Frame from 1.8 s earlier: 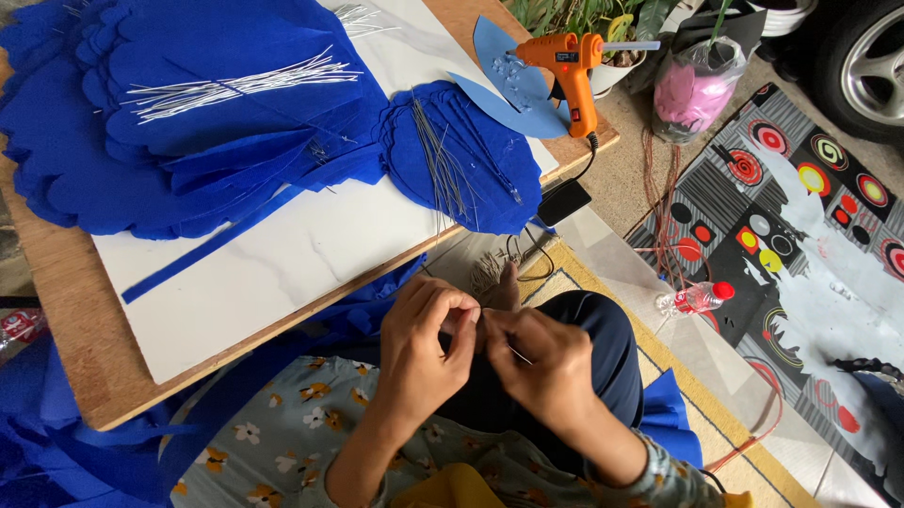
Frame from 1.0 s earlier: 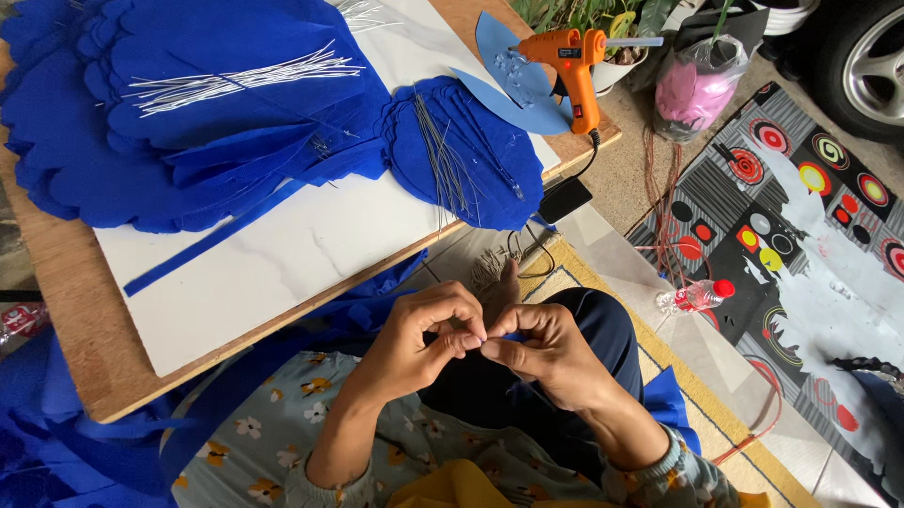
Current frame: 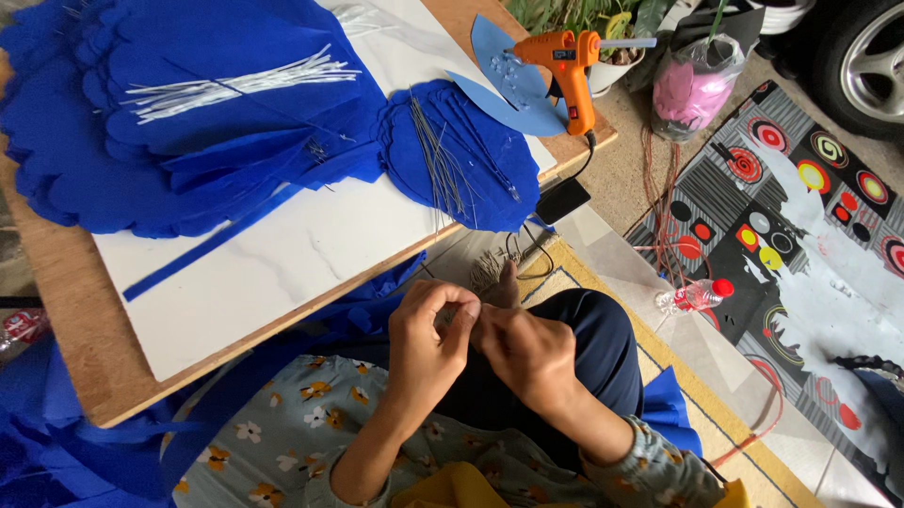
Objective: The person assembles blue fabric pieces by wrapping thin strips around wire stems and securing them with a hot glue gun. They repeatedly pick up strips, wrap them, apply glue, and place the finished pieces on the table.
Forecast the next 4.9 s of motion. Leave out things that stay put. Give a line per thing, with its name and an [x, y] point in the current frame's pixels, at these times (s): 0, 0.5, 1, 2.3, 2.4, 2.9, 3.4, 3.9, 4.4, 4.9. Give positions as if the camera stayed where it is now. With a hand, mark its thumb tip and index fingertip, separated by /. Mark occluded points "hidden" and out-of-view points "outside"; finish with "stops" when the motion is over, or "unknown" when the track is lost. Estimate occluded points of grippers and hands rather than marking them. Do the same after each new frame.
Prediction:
thin white wire stem: [482, 313] [495, 368] [493, 349] [488, 348] [490, 349] [487, 321] [497, 356] [479, 359] [480, 339] [466, 332]
thin blue fabric strip: [507, 330] [502, 329] [497, 329] [482, 328] [483, 327] [481, 320] [480, 314] [496, 332] [479, 316] [485, 299]
left hand: [475, 303]/[472, 307] [483, 322]/[478, 333] [476, 315]/[474, 328] [473, 314]/[470, 320] [470, 311]/[469, 320] [471, 301]/[469, 307] [480, 313]/[482, 313] [475, 315]/[473, 324] [465, 297]/[467, 305] [448, 295]/[450, 305]
right hand: [483, 320]/[484, 314] [481, 334]/[487, 344] [486, 330]/[485, 332] [490, 329]/[487, 342] [492, 331]/[482, 336] [481, 325]/[487, 319] [485, 323]/[489, 334] [468, 332]/[475, 340] [488, 321]/[481, 325] [517, 291]/[514, 295]

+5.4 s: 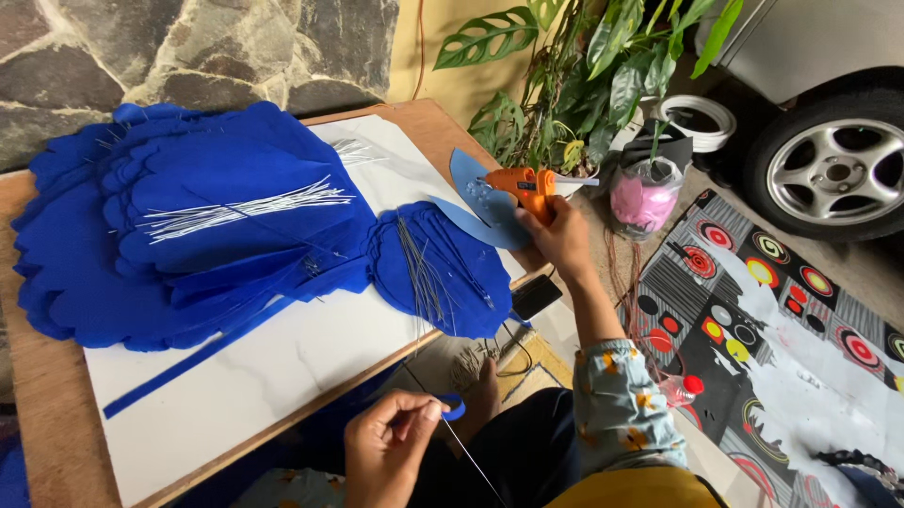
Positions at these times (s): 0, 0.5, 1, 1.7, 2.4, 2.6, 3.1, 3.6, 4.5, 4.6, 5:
orange hot glue gun: [530, 188] [572, 173] [581, 374] [517, 418] [523, 421] [526, 422] [530, 428] [529, 427] [558, 195] [534, 186] [522, 187]
thin white wire stem: [453, 433] [448, 428] [406, 411] [408, 419] [413, 421] [411, 420] [412, 419] [413, 420] [426, 430] stops
thin blue fabric strip: [453, 408] [450, 404] [389, 384] [393, 394] [397, 397] [396, 395] [395, 393] [395, 394] [411, 401] [414, 399] [413, 394]
left hand: [435, 406]/[445, 412] [426, 402]/[438, 406] [374, 386]/[376, 397] [381, 392]/[387, 391] [385, 394]/[392, 398] [387, 392]/[387, 398] [385, 392]/[387, 394] [382, 391]/[390, 387] [396, 398]/[406, 394] stops
right hand: [517, 211]/[538, 219] [568, 194]/[563, 200] [587, 412]/[579, 382] [520, 445]/[518, 454] [526, 451]/[527, 434] [532, 454]/[535, 430] [535, 455]/[539, 423] [535, 456]/[538, 427] [549, 217]/[555, 204] [534, 210]/[544, 216] [519, 210]/[538, 218]

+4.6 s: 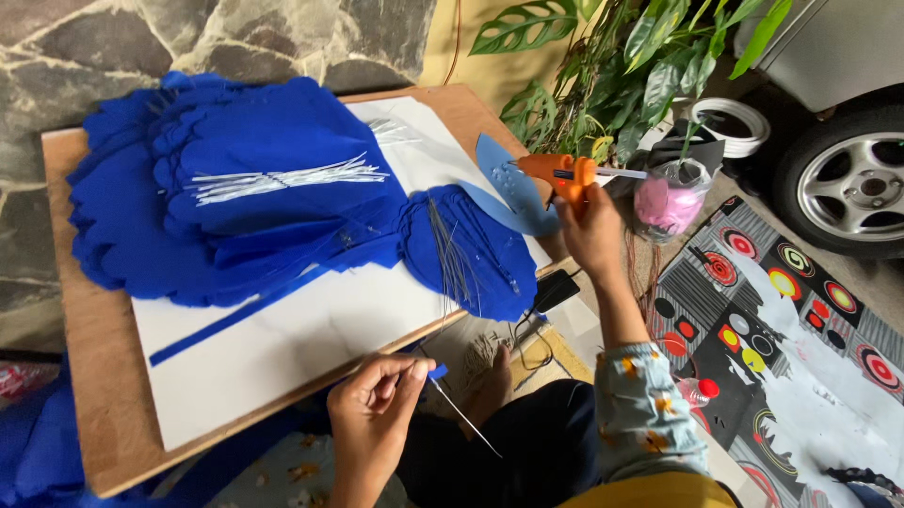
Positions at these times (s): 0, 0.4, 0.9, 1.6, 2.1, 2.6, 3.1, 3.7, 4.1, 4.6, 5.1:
thin white wire stem: [451, 402] [449, 396] [452, 401] [440, 399] [463, 426] [473, 405] [472, 407] [469, 403] [465, 414] [480, 449] [490, 449]
thin blue fabric strip: [438, 371] [437, 366] [439, 370] [425, 365] [460, 398] [475, 398] [451, 395] [445, 395] [448, 405] [457, 434] [465, 438]
left hand: [421, 367]/[432, 364] [420, 363]/[432, 363] [423, 364]/[433, 363] [407, 358]/[418, 358] [445, 384]/[455, 389] [451, 372]/[450, 377] [444, 371]/[449, 373] [439, 375]/[447, 378] [436, 384]/[444, 391] [456, 410]/[459, 421] [462, 406]/[462, 418]
right hand: [561, 200]/[571, 207] [545, 199]/[563, 209] [598, 247]/[590, 259] [487, 331]/[470, 325] [485, 396]/[455, 381] [484, 415]/[491, 416] [449, 439]/[448, 418] [455, 444]/[441, 414] [471, 493]/[481, 452] [462, 448]/[420, 435] [440, 462]/[444, 454]

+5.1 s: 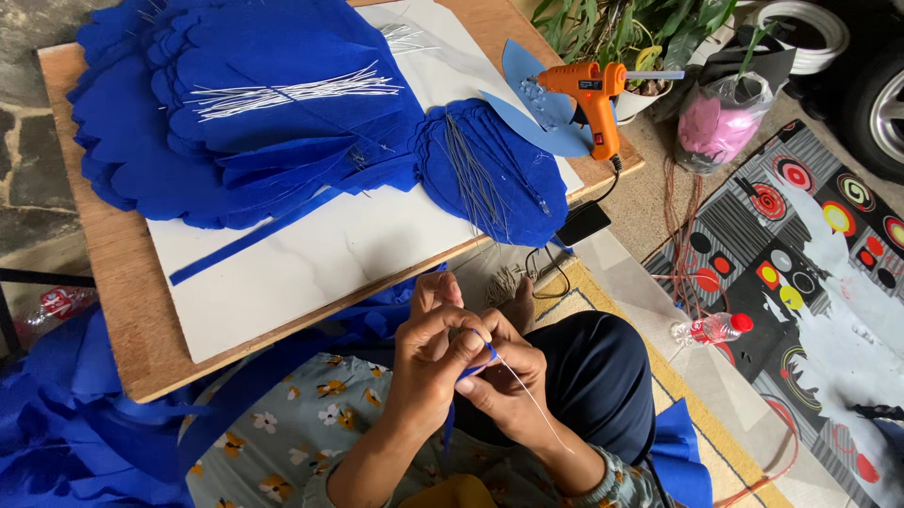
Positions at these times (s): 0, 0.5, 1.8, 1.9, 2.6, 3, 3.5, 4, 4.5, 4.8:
thin white wire stem: [510, 371] [509, 374] [513, 374] [511, 361] [500, 355] [496, 354] [483, 358] [506, 374] [506, 379] [513, 403]
thin blue fabric strip: [484, 360] [485, 363] [514, 346] [515, 344] [481, 339] [477, 339] [457, 342] [478, 355] [493, 353] [509, 358]
left hand: [482, 329]/[482, 340] [479, 334]/[479, 344] [491, 336]/[491, 341] [486, 322]/[489, 327] [472, 321]/[477, 327] [467, 318]/[479, 324] [443, 316]/[452, 322] [465, 331]/[473, 343] [482, 336]/[484, 345] [489, 339]/[487, 343]
right hand: [459, 381]/[464, 374] [493, 397]/[470, 353] [528, 358]/[523, 343] [532, 361]/[529, 356] [478, 385]/[473, 359] [480, 386]/[473, 364] [545, 429]/[541, 407] [471, 388]/[458, 369] [487, 352]/[502, 368] [512, 368]/[539, 376]

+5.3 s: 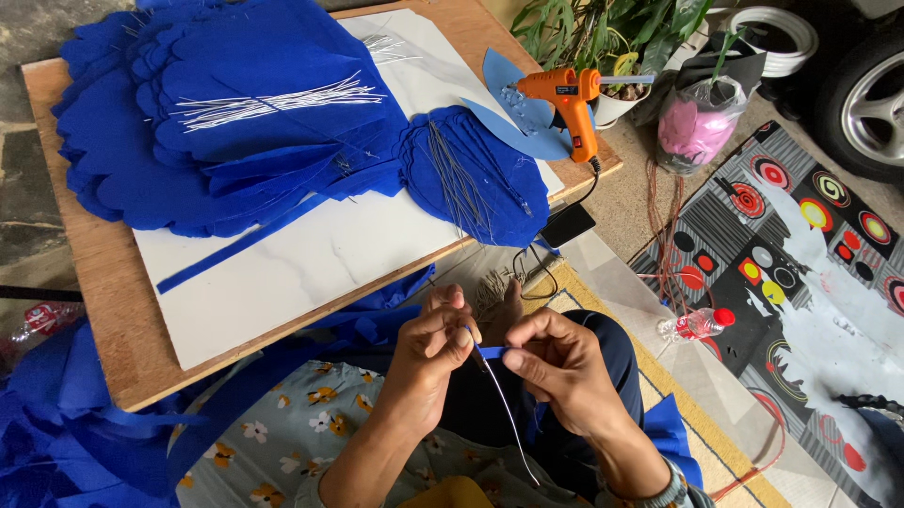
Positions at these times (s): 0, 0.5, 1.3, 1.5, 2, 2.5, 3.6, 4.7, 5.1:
thin white wire stem: [499, 389] [489, 350] [487, 346] [482, 366] [496, 375] [502, 388] [492, 358] [491, 371] [493, 359]
thin blue fabric strip: [492, 353] [478, 345] [464, 345] [450, 355] [466, 359] [497, 356] [514, 378] [507, 354] [510, 355]
left hand: [473, 334]/[473, 338] [460, 322]/[463, 325] [449, 318]/[458, 330] [434, 317]/[435, 311] [452, 327]/[458, 319] [478, 335]/[479, 344] [474, 326]/[468, 332] [483, 333]/[478, 332] [486, 327]/[475, 328]
right hand: [506, 359]/[511, 344] [486, 374]/[487, 377] [461, 480]/[484, 434] [625, 431]/[604, 451] [453, 374]/[457, 380] [504, 357]/[522, 369] [489, 360]/[494, 351] [499, 380]/[498, 353] [491, 356]/[492, 350]

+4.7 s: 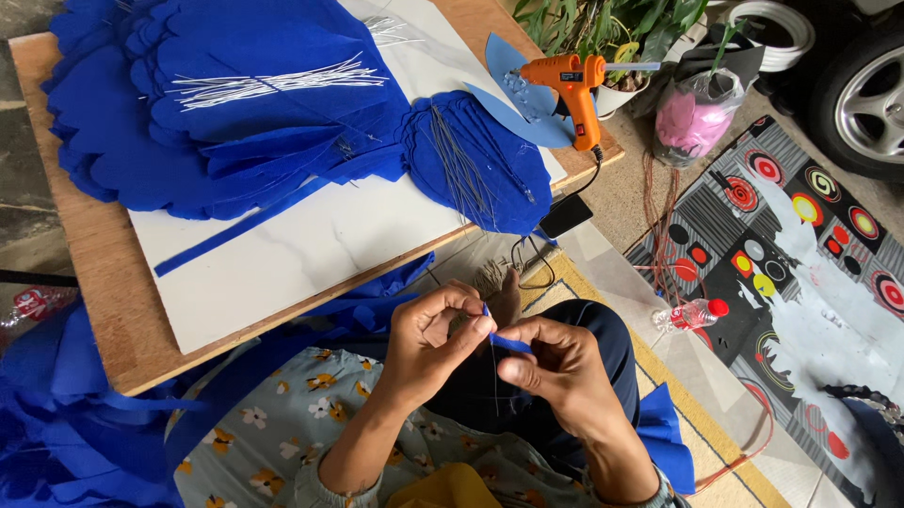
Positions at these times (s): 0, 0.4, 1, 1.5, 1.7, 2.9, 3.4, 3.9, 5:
orange hot glue gun: [572, 85] [572, 85] [572, 85] [572, 85] [572, 85] [572, 85] [572, 85] [572, 85] [605, 66]
thin white wire stem: [494, 360] [496, 348] [502, 361] [507, 360] [497, 344] [498, 333] [504, 348] [480, 335] [463, 316]
thin blue fabric strip: [510, 343] [513, 344] [516, 343] [508, 338] [506, 335] [510, 333] [509, 321] [493, 322] [465, 302]
left hand: [487, 322]/[482, 321] [490, 316]/[479, 317] [486, 312]/[484, 309] [475, 301]/[475, 301] [476, 302]/[472, 302] [494, 309]/[478, 311] [497, 319]/[496, 314] [472, 299]/[468, 303] [454, 294]/[448, 299]
right hand: [502, 369]/[500, 342] [494, 345]/[495, 339] [495, 345]/[500, 351] [491, 344]/[493, 338] [492, 344]/[492, 337] [501, 336]/[496, 333] [500, 325]/[505, 341] [517, 335]/[516, 346] [602, 98]/[592, 101]

